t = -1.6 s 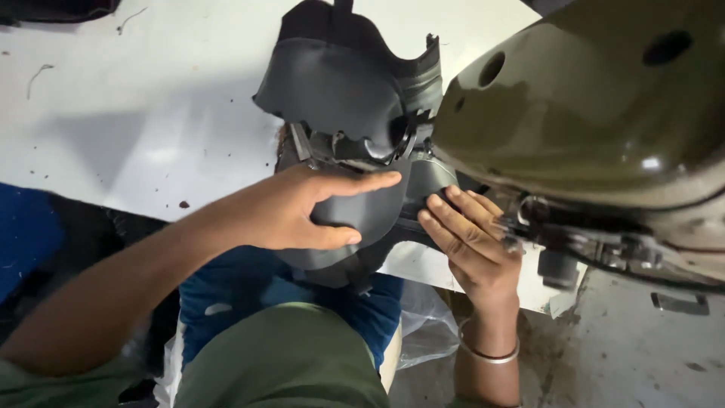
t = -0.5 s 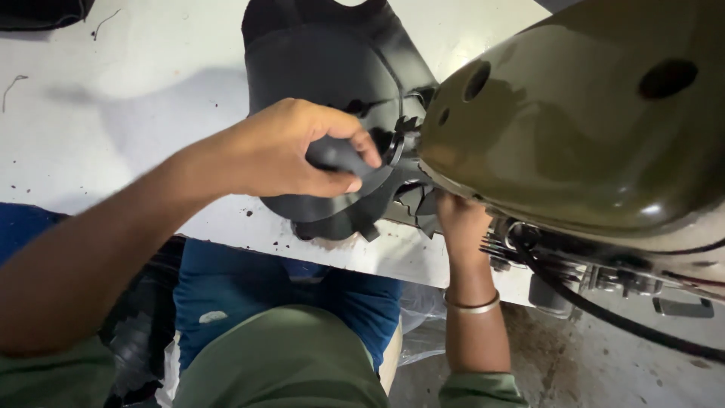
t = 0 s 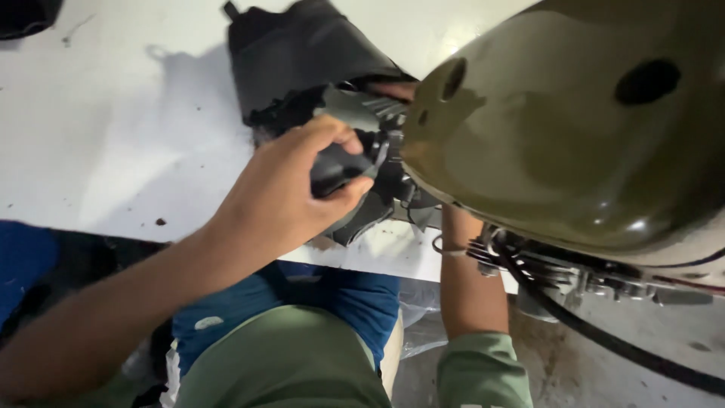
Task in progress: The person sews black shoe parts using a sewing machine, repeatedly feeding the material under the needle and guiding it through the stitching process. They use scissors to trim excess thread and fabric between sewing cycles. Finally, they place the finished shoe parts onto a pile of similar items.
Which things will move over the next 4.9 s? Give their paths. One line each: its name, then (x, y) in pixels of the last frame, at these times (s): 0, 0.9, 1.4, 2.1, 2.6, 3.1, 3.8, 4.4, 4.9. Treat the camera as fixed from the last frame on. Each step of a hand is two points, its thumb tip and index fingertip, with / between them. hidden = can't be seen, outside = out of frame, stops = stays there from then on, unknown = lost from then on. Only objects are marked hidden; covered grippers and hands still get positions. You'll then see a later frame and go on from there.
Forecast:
black shoe upper: (300, 59) (300, 59) (300, 59) (300, 59) (300, 59) (188, 66) hidden hidden hidden
black shoe upper: (351, 159) (341, 169) (338, 156) (364, 99) (326, 95) stops
black shoe upper: (27, 17) (27, 17) (27, 17) (27, 17) (27, 17) (27, 17) (27, 17) outside (244, 234)
metal scissors with black handles: (293, 253) (293, 253) (293, 253) (293, 253) (293, 253) (306, 257) (298, 224) (286, 195) (313, 178)
left hand: (364, 186)/(351, 147) (346, 196)/(371, 134) (348, 170)/(348, 97) (369, 129)/(336, 67) (249, 120)/(243, 94) (218, 117)/(183, 82) (194, 92)/(121, 32) (132, 134)/(134, 132) (275, 317)/(277, 292)
right hand: (411, 119)/(410, 91) (382, 240)/(417, 215) (393, 217)/(400, 225) (456, 173)/(470, 155) (400, 219)/(415, 212) (323, 280)/(328, 272) (305, 251)/(311, 252) (290, 263)/(303, 240) (328, 283)/(335, 273)

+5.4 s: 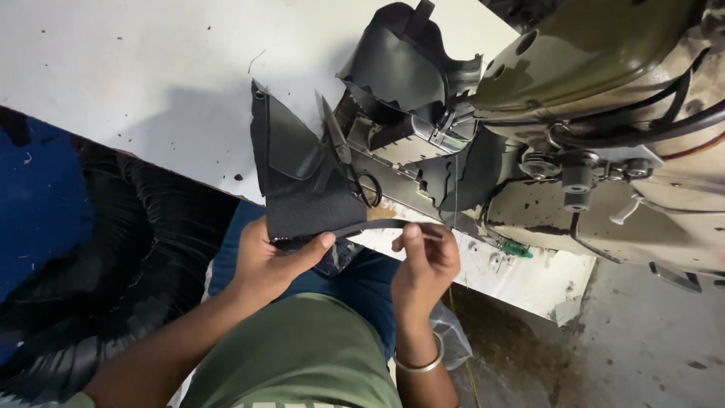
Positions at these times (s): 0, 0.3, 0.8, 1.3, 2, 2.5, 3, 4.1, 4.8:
black shoe upper: (304, 181) (305, 187) (305, 197) (304, 197) (250, 174) (271, 166) (299, 180) (318, 180) (301, 166)
dark grey notched heel piece: hidden hidden hidden hidden (484, 188) (540, 243) (430, 240) (320, 268) (331, 219)
left hand: (328, 241)/(328, 223) (329, 241)/(335, 219) (335, 253)/(339, 229) (345, 256)/(342, 231) (332, 233)/(316, 218) (331, 221)/(322, 201) (317, 235)/(314, 216) (315, 265)/(315, 244) (332, 242)/(336, 235)
right hand: (409, 231)/(409, 234) (351, 245)/(362, 236) (369, 243)/(374, 232) (372, 247)/(375, 238) (468, 192)/(515, 183) (555, 275)/(559, 266) (438, 258)/(443, 251) (344, 260)/(383, 264) (359, 242)/(394, 252)

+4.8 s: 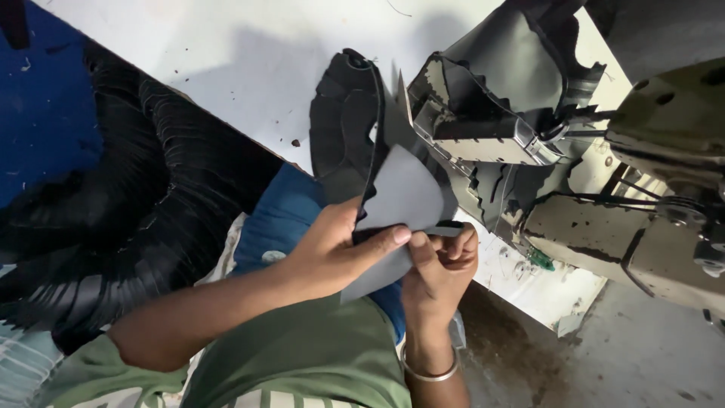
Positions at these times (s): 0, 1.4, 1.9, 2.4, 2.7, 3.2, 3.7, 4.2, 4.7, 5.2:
black shoe upper: (351, 142) (349, 174) (367, 263) (512, 226) (525, 197) (514, 176) (495, 162) (533, 149) (531, 134) (529, 126)
dark grey notched heel piece: (394, 210) (362, 220) (341, 265) (474, 223) (489, 195) (487, 172) (495, 150) (518, 146) (513, 136) (512, 124)
left hand: (405, 239)/(402, 229) (362, 249)/(372, 210) (346, 296)/(362, 220) (468, 255)/(508, 201) (486, 218)/(531, 170) (481, 191)/(519, 157) (499, 172)/(522, 155) (530, 167)/(526, 147) (521, 168)/(527, 123) (518, 152)/(538, 113)
right hand: (417, 237)/(450, 253) (372, 263)/(396, 216) (426, 257)/(443, 247) (533, 252)/(531, 238) (541, 233)/(538, 210) (533, 216)/(535, 193) (521, 206)/(521, 177) (552, 138)/(563, 108) (554, 118)/(549, 93) (522, 194)/(556, 177)

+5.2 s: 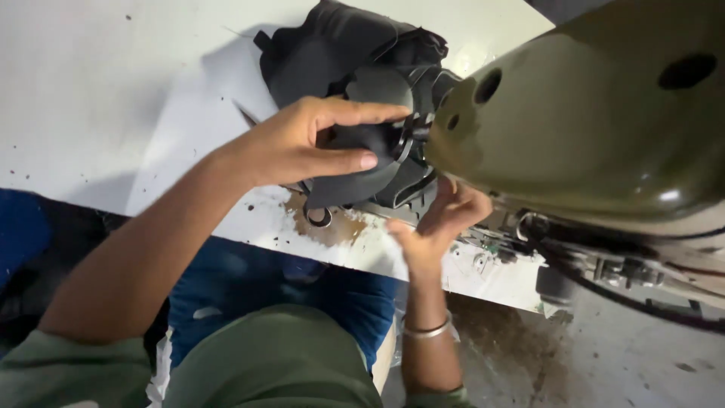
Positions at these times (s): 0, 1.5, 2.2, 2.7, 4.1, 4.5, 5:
black shoe upper: (317, 51) (317, 51) (246, 42) (106, 79) hidden hidden hidden
black shoe upper: (368, 136) (388, 66) (379, 58) stops
dark grey notched heel piece: (365, 134) (385, 72) (342, 64) stops
metal scissors with black handles: (297, 184) (297, 184) (312, 216) (295, 183) (353, 136) stops
left hand: (374, 166)/(400, 111) (400, 81)/(365, 32) (263, 78)/(230, 29) (192, 140)/(141, 113) (141, 343)/(81, 335) (161, 353)/(131, 311) (179, 338)/(138, 302)
right hand: (414, 205)/(460, 173) (476, 155)/(501, 139) (336, 250)/(345, 240) (312, 227)/(313, 228) (223, 229)/(226, 211) (240, 213)/(251, 199) (241, 208)/(248, 202)

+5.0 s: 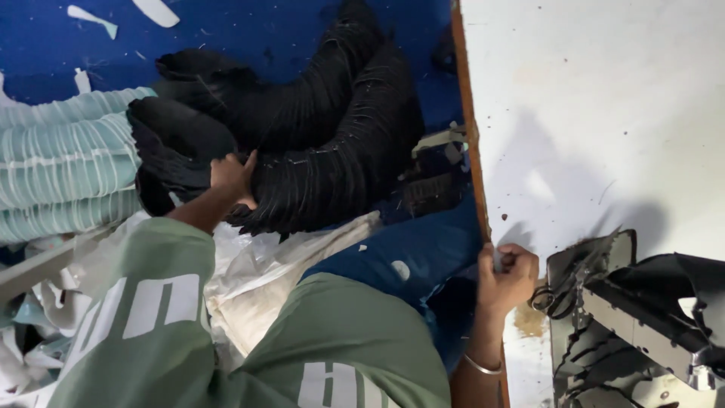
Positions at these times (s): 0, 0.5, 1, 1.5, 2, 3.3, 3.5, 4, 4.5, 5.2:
stack of black shoe uppers: (187, 147) (193, 154) (159, 145) (511, 113) (579, 148) (717, 44) stops
stack of black shoe uppers: (292, 190) (292, 190) (292, 190) (292, 190) (292, 190) (292, 190) (293, 192) (296, 192) (294, 189) (277, 155)
left hand: (253, 212)/(257, 152) (265, 208)/(259, 158) (205, 195)/(189, 139) (441, 196)/(449, 151) (526, 214)/(550, 185) (363, 167)/(347, 141) (316, 202)/(270, 172) (365, 189)/(321, 169) (356, 189)/(331, 170) (331, 177)/(309, 145)
right hand: (490, 245)/(504, 251) (494, 242)/(509, 249) (500, 241)/(513, 248) (559, 325)/(609, 233) (625, 255)/(600, 211) (536, 207)/(528, 211) (526, 207)/(524, 211) (518, 208)/(520, 214) stops

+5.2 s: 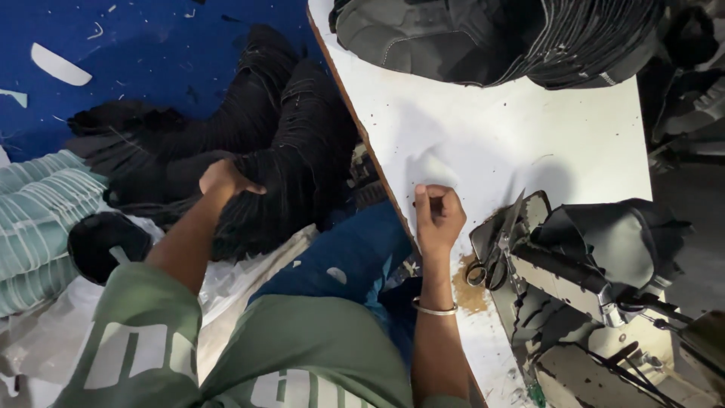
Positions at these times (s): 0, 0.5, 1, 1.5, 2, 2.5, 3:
stack of black shoe uppers: (204, 184) (182, 177) (159, 161) (377, 167) (342, 125) (376, 34) outside
left hand: (260, 195)/(233, 168) (232, 203)/(211, 175) (225, 199)/(168, 165) (426, 250)/(427, 208) (412, 171)/(418, 155) (447, 91)/(440, 69) (446, 77)/(437, 31)
right hand: (420, 188)/(425, 194) (422, 186)/(427, 192) (414, 193)/(424, 182) (518, 243)/(500, 202) (503, 82)/(458, 66) outside (530, 79)/(542, 75)

